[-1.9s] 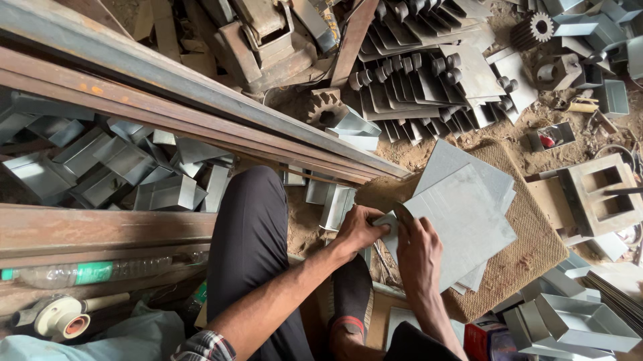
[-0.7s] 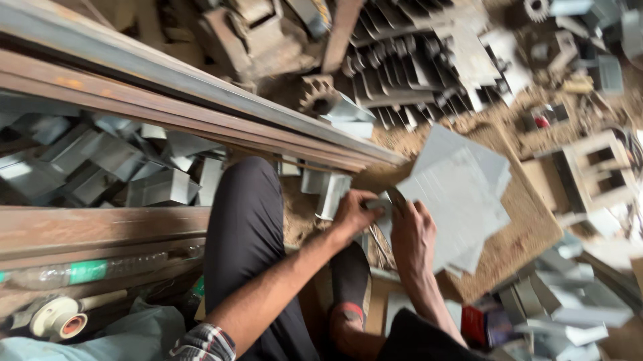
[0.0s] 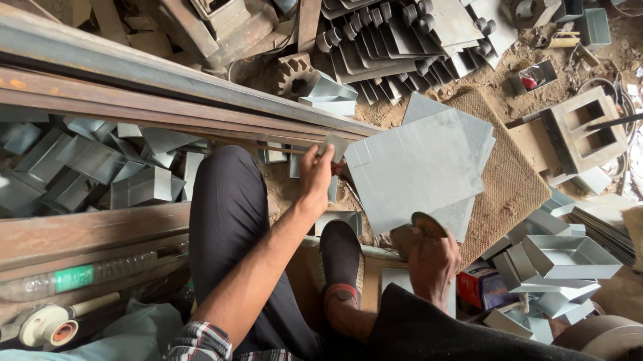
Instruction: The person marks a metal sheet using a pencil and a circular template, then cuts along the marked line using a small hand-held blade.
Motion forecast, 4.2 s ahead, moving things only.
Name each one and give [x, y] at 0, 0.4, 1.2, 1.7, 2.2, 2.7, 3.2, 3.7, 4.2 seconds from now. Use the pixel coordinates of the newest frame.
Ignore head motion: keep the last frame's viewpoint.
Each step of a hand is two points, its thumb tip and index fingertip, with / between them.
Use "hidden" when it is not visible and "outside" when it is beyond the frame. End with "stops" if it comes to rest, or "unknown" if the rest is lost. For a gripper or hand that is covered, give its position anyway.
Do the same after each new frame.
small square metal template: [335, 147] [327, 147] [341, 158] [335, 152] [336, 160] [334, 175] [339, 179] [353, 183] [332, 170]
green and orange cutting disc: [428, 227] [434, 205] [438, 199] [429, 209] [442, 201] stops
left hand: [330, 147]/[337, 150] [322, 146]/[330, 144] [336, 159]/[343, 153] [334, 157]/[341, 150] [325, 169]/[341, 154] [287, 150]/[340, 168] [333, 162]/[340, 178] [352, 175]/[353, 182] [325, 161]/[330, 170]
right hand: [420, 228]/[418, 223] [425, 210]/[428, 204] [438, 207]/[440, 213] [429, 218]/[432, 222] [438, 206]/[442, 214] [438, 207]/[444, 208] stops

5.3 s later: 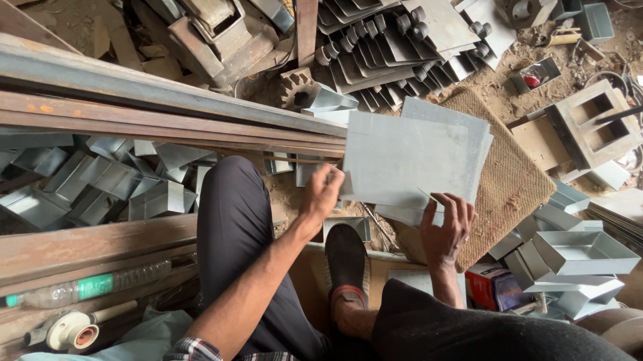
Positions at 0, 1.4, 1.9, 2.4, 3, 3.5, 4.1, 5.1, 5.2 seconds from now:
large grey metal sheet with scribed lines: [406, 162] [424, 162] stops
small square metal template: [344, 183] [365, 178] [370, 186] [371, 185] [371, 185] [371, 184] [372, 186] stops
left hand: [342, 174]/[342, 183] [361, 180]/[354, 173] [362, 182]/[358, 178] [360, 198]/[356, 197] [346, 175]/[344, 186] [366, 188]/[357, 181] [368, 192]/[359, 185] [363, 177]/[361, 179] [356, 171]/[358, 174]

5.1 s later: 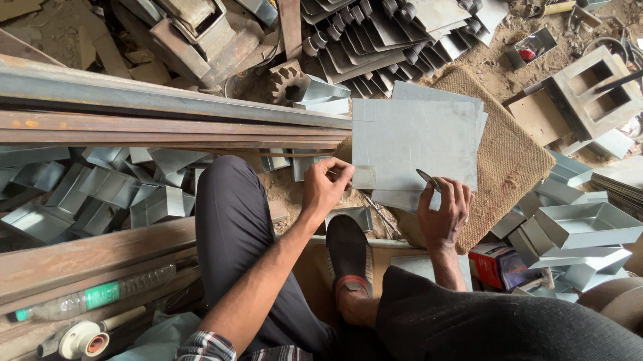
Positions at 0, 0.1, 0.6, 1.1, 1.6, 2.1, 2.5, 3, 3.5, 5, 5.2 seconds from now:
left hand: [352, 169]/[351, 171] [345, 163]/[348, 166] [346, 168]/[347, 171] [349, 172]/[346, 175] [356, 199]/[343, 180] [354, 202]/[341, 196] [352, 199]/[345, 198] stops

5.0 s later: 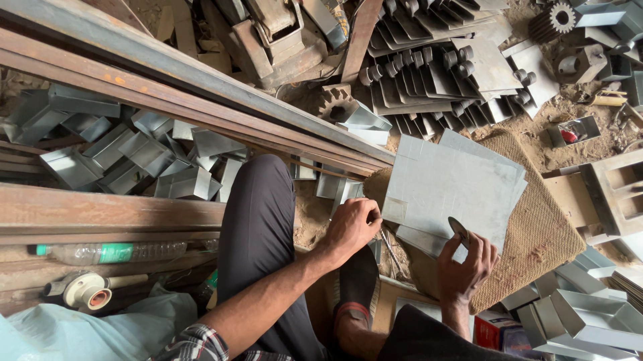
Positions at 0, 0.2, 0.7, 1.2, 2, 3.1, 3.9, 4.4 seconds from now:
left hand: [379, 220]/[374, 221] [379, 219]/[374, 220] [378, 218]/[374, 220] [378, 219]/[374, 221] [379, 219]/[375, 217] [391, 227]/[376, 217] [392, 222]/[378, 202] [392, 224]/[392, 196]

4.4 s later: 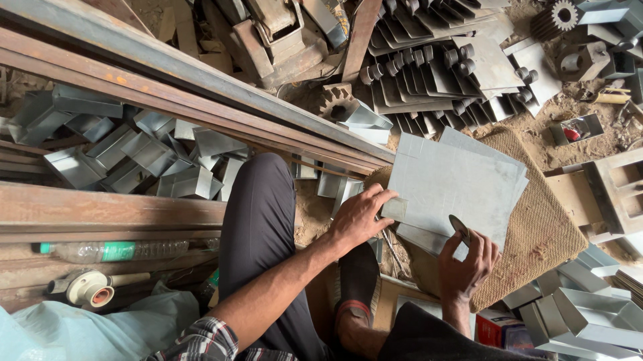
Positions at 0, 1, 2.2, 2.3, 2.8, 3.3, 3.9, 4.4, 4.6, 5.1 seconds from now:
large grey metal sheet with scribed lines: [450, 192] [450, 192] [450, 192] [450, 192] [450, 192] [450, 192] [449, 186] [454, 183] [454, 181] [453, 172]
green and orange cutting disc: [459, 228] [459, 228] [459, 227] [460, 227] [458, 227] [456, 223] [461, 226] [427, 218] [428, 204] [427, 196]
left hand: [393, 223]/[393, 194] [392, 223]/[393, 197] [388, 220]/[391, 190] [388, 223]/[388, 185] [379, 202]/[384, 195] [376, 193]/[378, 200] [396, 206]/[383, 205] [402, 205]/[383, 187] [401, 207]/[388, 204] [402, 202]/[388, 200]
right hand: [460, 233]/[466, 232] [460, 233]/[466, 231] [460, 233]/[465, 231] [460, 232]/[466, 231] [459, 233]/[465, 232] [457, 227]/[462, 227] [462, 228]/[465, 227] [419, 221]/[423, 240] [423, 207]/[426, 229] [423, 202]/[424, 223]

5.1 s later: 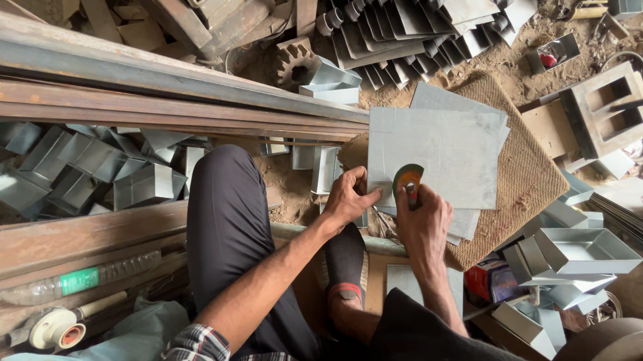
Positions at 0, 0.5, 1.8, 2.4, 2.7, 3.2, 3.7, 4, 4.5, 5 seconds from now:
large grey metal sheet with scribed lines: [433, 158] [433, 160] [433, 165] [438, 160] [435, 166] [429, 167] [431, 173] [431, 168] [434, 169] [431, 174]
small square metal template: [381, 194] [379, 195] [380, 198] [383, 195] [382, 199] [378, 200] [378, 205] [379, 199] [381, 201] [377, 207]
green and orange cutting disc: [408, 183] [407, 197] [406, 207] [413, 184] [411, 198] [406, 204] [404, 215] [403, 211] [406, 209] [402, 203]
left hand: [382, 191]/[367, 190] [380, 191]/[366, 178] [381, 193]/[365, 191] [383, 191]/[371, 189] [384, 193]/[369, 193] [380, 195]/[365, 175] [380, 198]/[361, 198] [379, 196]/[367, 193] [382, 197]/[363, 174] [380, 201]/[363, 202]
right hand: [404, 190]/[408, 212] [400, 197]/[406, 216] [397, 209]/[406, 224] [405, 190]/[410, 211] [403, 202]/[410, 220] [397, 207]/[399, 230] [397, 218]/[400, 236] [395, 215]/[404, 228] [397, 211]/[402, 228] [395, 207]/[401, 223]

